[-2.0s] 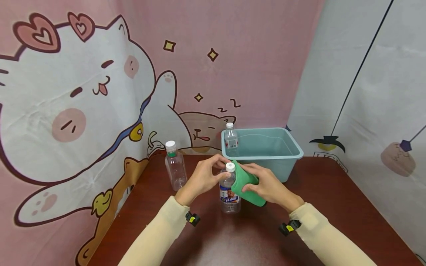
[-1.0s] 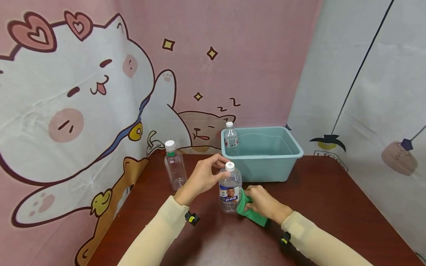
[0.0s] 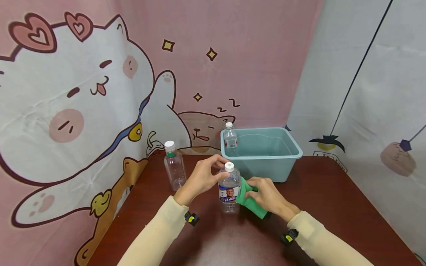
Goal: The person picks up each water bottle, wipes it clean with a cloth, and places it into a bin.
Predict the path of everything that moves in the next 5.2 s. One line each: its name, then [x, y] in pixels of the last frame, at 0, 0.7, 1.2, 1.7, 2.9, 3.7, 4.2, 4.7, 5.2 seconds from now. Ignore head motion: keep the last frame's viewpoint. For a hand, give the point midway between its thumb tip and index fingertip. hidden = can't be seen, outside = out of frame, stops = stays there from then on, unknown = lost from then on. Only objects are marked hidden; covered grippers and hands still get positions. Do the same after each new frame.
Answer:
clear water bottle with blue portrait label: [230, 191] [230, 192] [229, 191] [229, 191] [234, 136] [246, 131] [247, 135] [247, 144] [248, 142]
green cleaning cloth: [251, 199] [247, 184] [246, 183] [251, 184] [274, 189] [273, 192] [276, 194] [279, 195] [280, 196]
left hand: [234, 170] [234, 170] [233, 169] [234, 170] [227, 112] [252, 109] [255, 117] [254, 128] [251, 127]
right hand: [246, 192] [241, 175] [240, 173] [247, 174] [272, 178] [272, 181] [274, 183] [276, 185] [277, 185]

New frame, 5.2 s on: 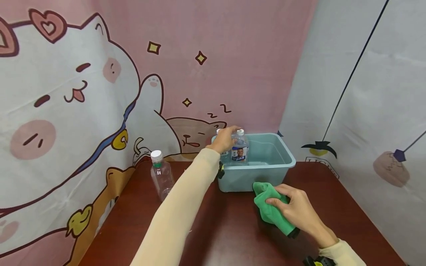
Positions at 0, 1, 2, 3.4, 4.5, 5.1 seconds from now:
tall clear bottle with white cap: [162, 179] [162, 179] [158, 185] [182, 200] [215, 214] [217, 213]
green cleaning cloth: [273, 208] [270, 210] [272, 213] [266, 210] [247, 195] [239, 195]
left hand: [244, 134] [212, 138] [165, 156] [194, 169] [229, 178] [228, 177]
right hand: [271, 197] [270, 199] [271, 201] [265, 199] [248, 183] [236, 184]

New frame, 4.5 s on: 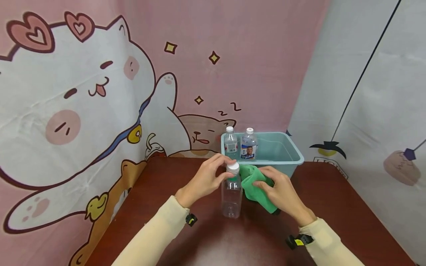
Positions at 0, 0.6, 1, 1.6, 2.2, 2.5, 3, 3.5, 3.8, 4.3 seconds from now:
green cleaning cloth: [257, 188] [248, 188] [252, 196] [252, 213] [252, 212] [253, 202] [247, 188] [246, 188] [247, 189] [251, 202]
right hand: [258, 177] [246, 177] [250, 187] [247, 209] [248, 202] [250, 193] [244, 177] [244, 176] [245, 179] [250, 194]

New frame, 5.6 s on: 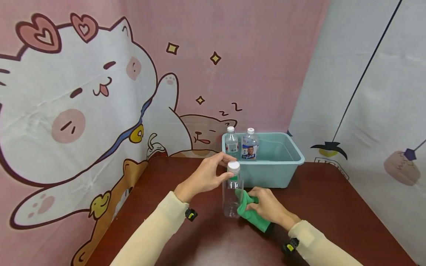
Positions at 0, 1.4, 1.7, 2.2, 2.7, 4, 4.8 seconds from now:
green cleaning cloth: [253, 213] [248, 188] [249, 190] [253, 204] [253, 215] [253, 205] [253, 193]
right hand: [249, 204] [246, 178] [247, 180] [250, 196] [248, 210] [249, 197] [249, 183]

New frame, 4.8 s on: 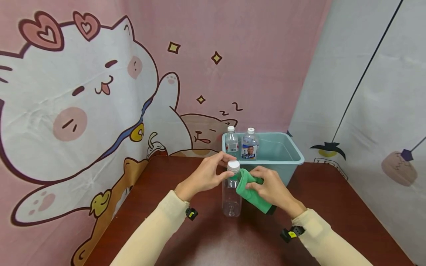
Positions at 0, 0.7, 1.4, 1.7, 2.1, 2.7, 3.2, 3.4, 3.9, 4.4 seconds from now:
green cleaning cloth: [253, 192] [249, 188] [257, 186] [260, 183] [259, 182] [251, 184] [254, 190] [255, 197] [254, 212] [254, 214]
right hand: [249, 182] [246, 177] [255, 175] [260, 172] [260, 169] [248, 172] [250, 181] [251, 187] [249, 206] [249, 209]

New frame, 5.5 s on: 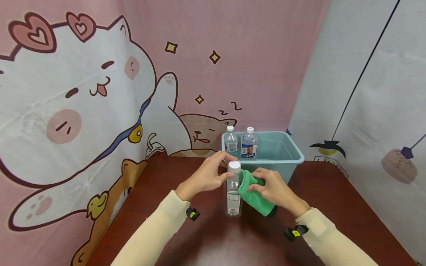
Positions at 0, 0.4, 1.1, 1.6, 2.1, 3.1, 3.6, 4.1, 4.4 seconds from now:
green cleaning cloth: [255, 195] [250, 187] [251, 187] [255, 201] [254, 212] [255, 211] [255, 201] [251, 188] [250, 187]
right hand: [251, 185] [246, 175] [247, 179] [251, 192] [249, 208] [250, 203] [251, 192] [248, 178] [246, 176]

